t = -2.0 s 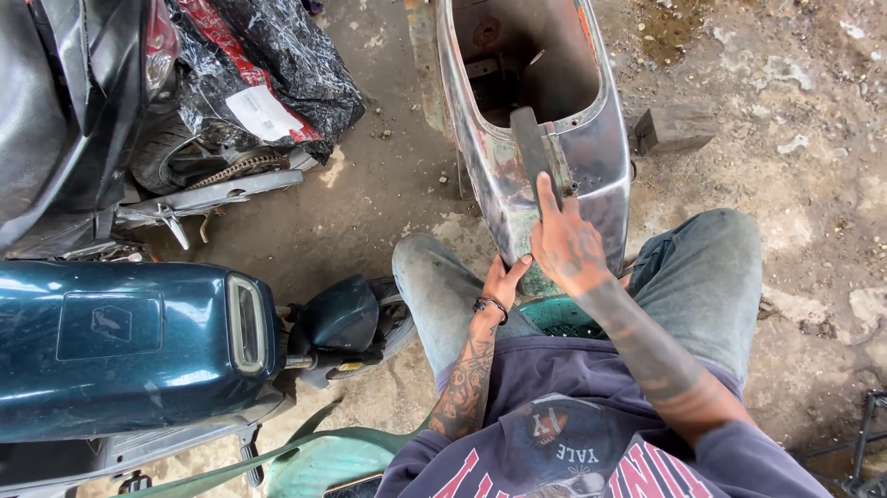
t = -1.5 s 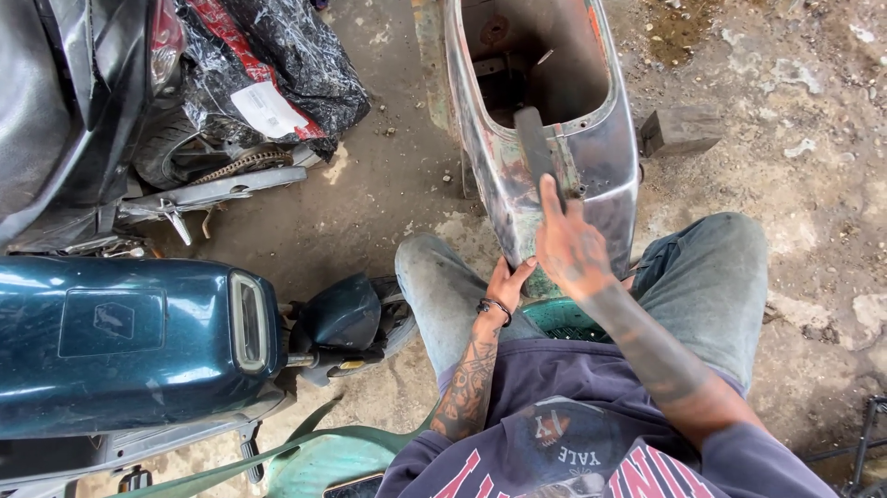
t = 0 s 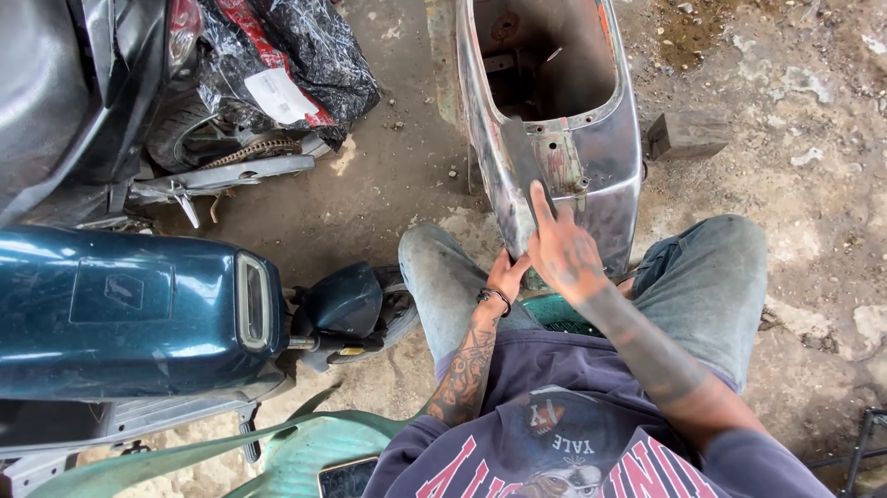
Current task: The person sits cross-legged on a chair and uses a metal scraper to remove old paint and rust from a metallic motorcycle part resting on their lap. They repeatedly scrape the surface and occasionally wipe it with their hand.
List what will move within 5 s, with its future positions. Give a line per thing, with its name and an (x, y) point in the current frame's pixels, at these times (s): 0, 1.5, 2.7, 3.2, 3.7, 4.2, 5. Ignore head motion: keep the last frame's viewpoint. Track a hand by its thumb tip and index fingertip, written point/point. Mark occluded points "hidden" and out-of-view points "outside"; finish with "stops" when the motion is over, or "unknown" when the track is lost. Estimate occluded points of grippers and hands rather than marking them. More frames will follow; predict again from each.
flat dark metal scraper: (528, 172) (525, 185) (532, 184) (532, 183) (515, 173) (523, 154) (555, 201)
right hand: (539, 236)/(538, 185) (535, 241)/(531, 187) (541, 232)/(535, 176) (545, 236)/(537, 176) (534, 222)/(519, 163) (533, 210)/(526, 152) (567, 255)/(558, 198)

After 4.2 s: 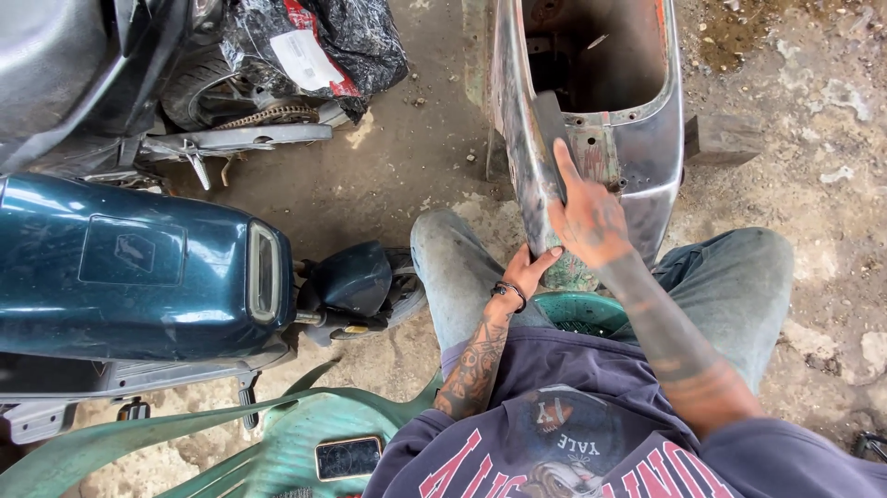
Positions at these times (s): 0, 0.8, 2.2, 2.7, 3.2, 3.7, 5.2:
flat dark metal scraper: (557, 144) (584, 196) (562, 185) (557, 182) (560, 184) (567, 186) (575, 208)
right hand: (561, 204)/(561, 142) (590, 254)/(588, 194) (566, 247)/(566, 183) (564, 244)/(563, 181) (566, 247)/(565, 183) (574, 245)/(573, 183) (588, 269)/(578, 205)

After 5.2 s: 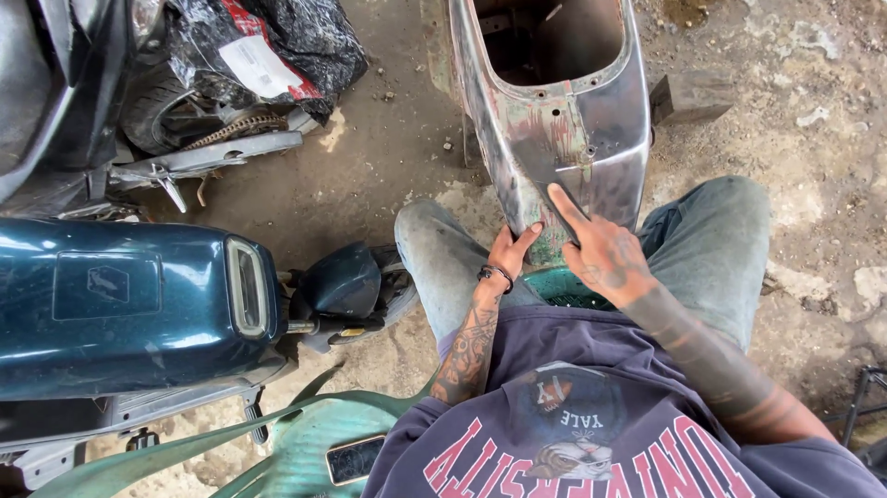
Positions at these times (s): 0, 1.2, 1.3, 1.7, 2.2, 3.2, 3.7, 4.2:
flat dark metal scraper: (549, 185) (534, 129) (530, 146) (530, 126) (532, 129) (518, 127) (509, 126) (511, 133)
right hand: (569, 245)/(552, 182) (542, 196)/(538, 133) (540, 209)/(533, 146) (539, 192)/(536, 129) (543, 197)/(537, 134) (533, 197)/(526, 133) (526, 191)/(519, 132) (529, 197)/(520, 136)

